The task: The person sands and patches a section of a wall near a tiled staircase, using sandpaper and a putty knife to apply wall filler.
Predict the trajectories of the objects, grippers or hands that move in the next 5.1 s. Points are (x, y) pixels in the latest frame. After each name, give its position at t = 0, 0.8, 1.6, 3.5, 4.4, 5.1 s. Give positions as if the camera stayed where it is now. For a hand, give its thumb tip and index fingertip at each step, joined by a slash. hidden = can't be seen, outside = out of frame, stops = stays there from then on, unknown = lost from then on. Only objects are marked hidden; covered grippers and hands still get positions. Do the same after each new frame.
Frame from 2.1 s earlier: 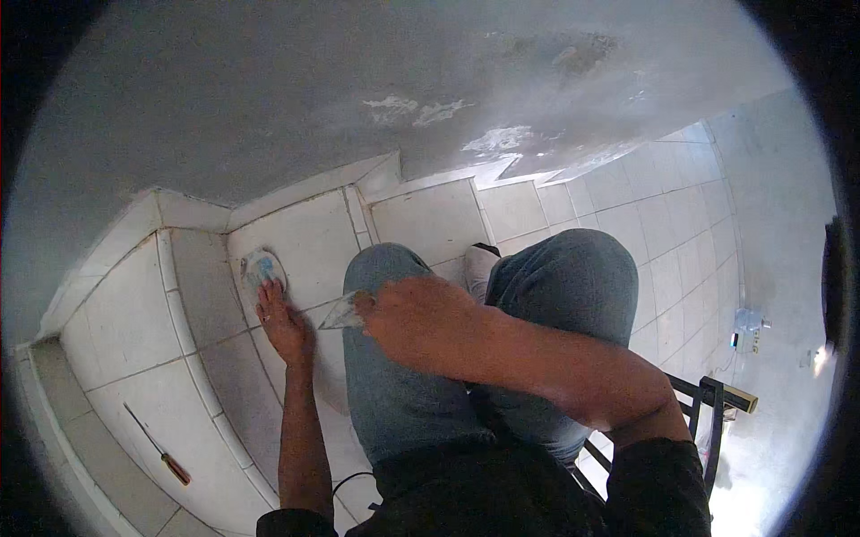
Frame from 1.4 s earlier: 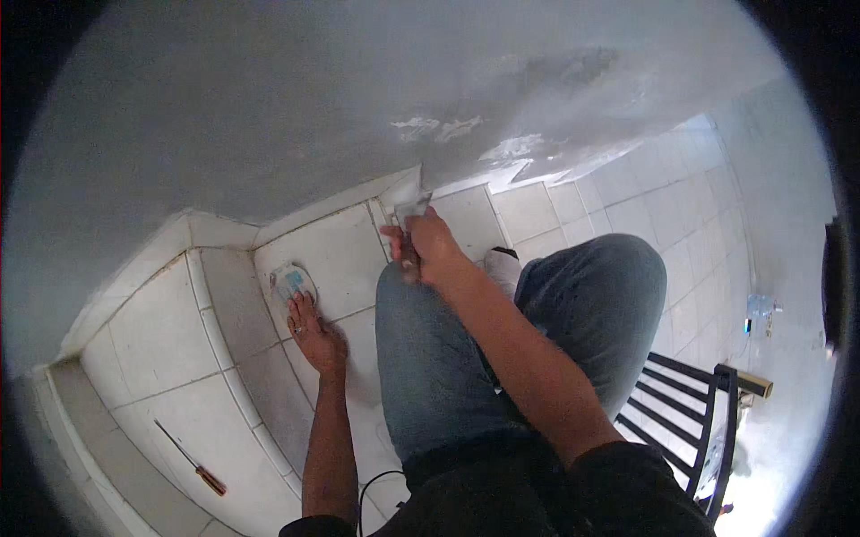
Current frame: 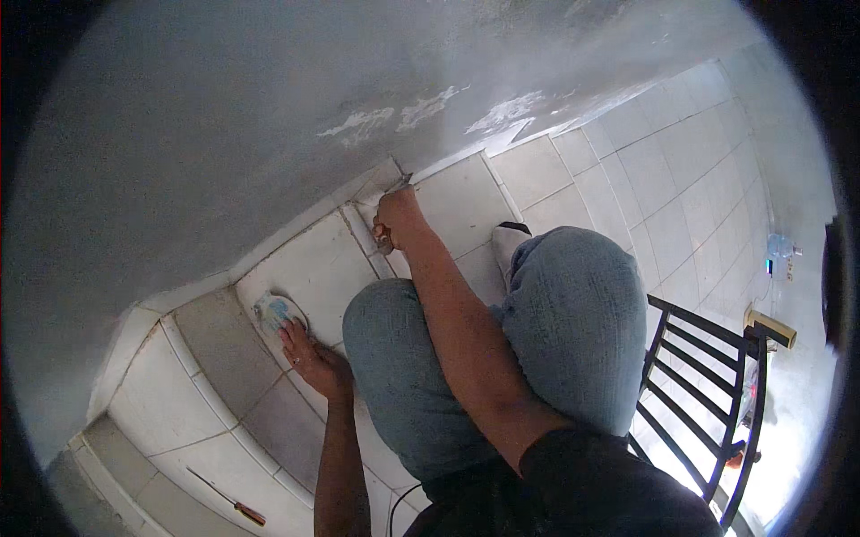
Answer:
worn sandpaper sheet: (278, 314) (278, 314) (207, 358) (154, 419) (126, 359) (165, 293)
metal putty knife: (392, 201) (394, 214) (373, 253) (131, 357) (336, 314) (355, 309)
left hand: (312, 341)/(295, 320) (312, 341)/(295, 319) (200, 411)/(196, 380) (155, 440)/(150, 426) (112, 353)/(120, 346) (163, 290)/(159, 297)
right hand: (371, 203)/(368, 211) (375, 201)/(377, 206) (369, 249)/(360, 264) (141, 361)/(135, 345) (360, 338)/(363, 323) (382, 328)/(370, 303)

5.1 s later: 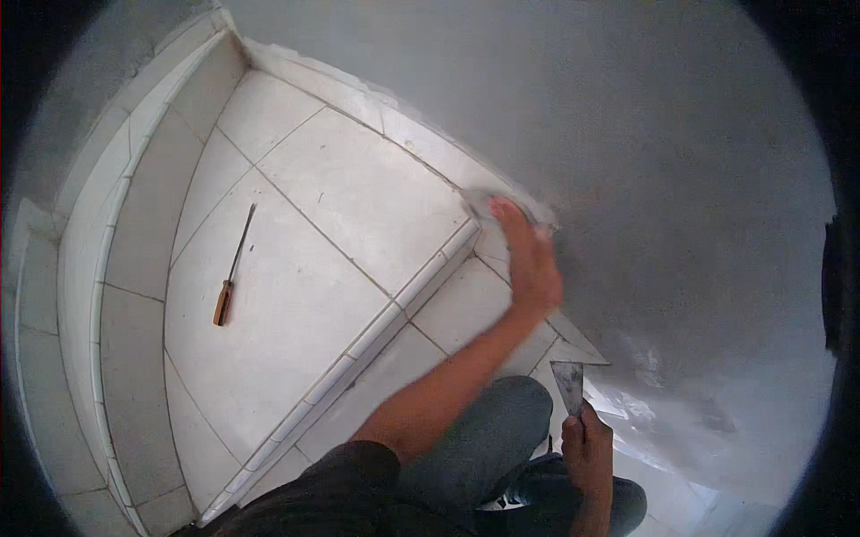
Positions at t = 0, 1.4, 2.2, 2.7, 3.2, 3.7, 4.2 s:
worn sandpaper sheet: (500, 208) (381, 118) (545, 232) (532, 206) (541, 209) (516, 185) (471, 142)
metal putty knife: (571, 397) (595, 401) (595, 389) (598, 391) (601, 398) (600, 402) (611, 409)
left hand: (527, 224)/(494, 200) (389, 109)/(390, 108) (594, 272)/(552, 221) (592, 260)/(544, 193) (580, 238)/(534, 192) (565, 225)/(523, 172) (523, 180)/(480, 139)
right hand: (575, 419)/(573, 403) (599, 418)/(584, 427) (596, 410)/(585, 408) (600, 413)/(586, 411) (602, 424)/(597, 404) (604, 427)/(597, 408) (616, 432)/(608, 412)

